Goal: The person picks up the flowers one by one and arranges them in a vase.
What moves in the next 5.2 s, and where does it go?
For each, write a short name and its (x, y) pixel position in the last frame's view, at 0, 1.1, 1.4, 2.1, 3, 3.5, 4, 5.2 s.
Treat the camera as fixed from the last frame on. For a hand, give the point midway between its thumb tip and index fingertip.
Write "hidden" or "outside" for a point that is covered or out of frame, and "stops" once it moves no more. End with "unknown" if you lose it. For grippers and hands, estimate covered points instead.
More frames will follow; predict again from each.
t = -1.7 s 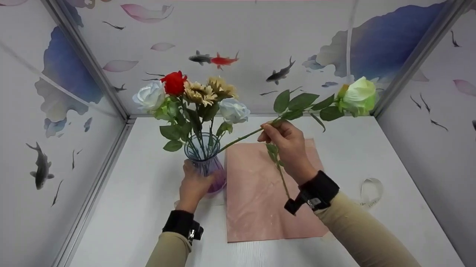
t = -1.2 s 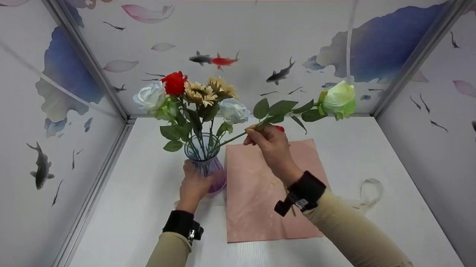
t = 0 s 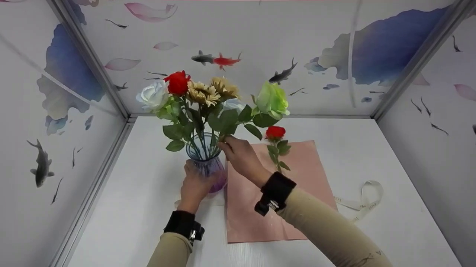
right hand: (223, 147) (225, 148) (226, 143) (230, 151) (268, 162) (279, 167) (276, 175) (294, 172)

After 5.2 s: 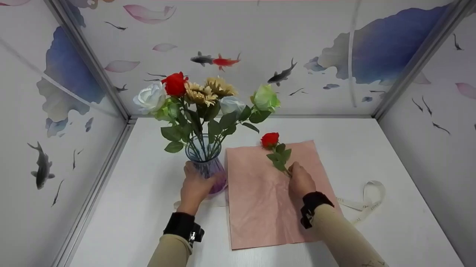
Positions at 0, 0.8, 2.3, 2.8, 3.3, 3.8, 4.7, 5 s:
red rose with leafy stem: (280, 158) (276, 159) (281, 151) (296, 138) (310, 129) (316, 126) (307, 107) (298, 100)
right hand: (294, 173) (296, 176) (296, 166) (298, 153) (296, 144) (293, 140) (283, 122) (275, 116)

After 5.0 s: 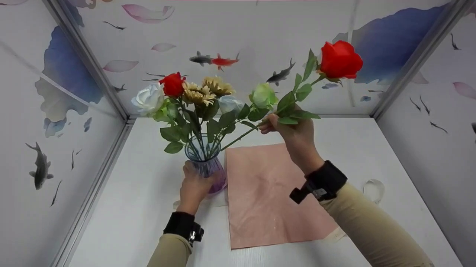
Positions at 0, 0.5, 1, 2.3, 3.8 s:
red rose with leafy stem: (296, 99) (278, 98) (258, 106) (231, 129) hidden
right hand: (274, 115) (257, 118) (240, 130) (222, 151) unknown

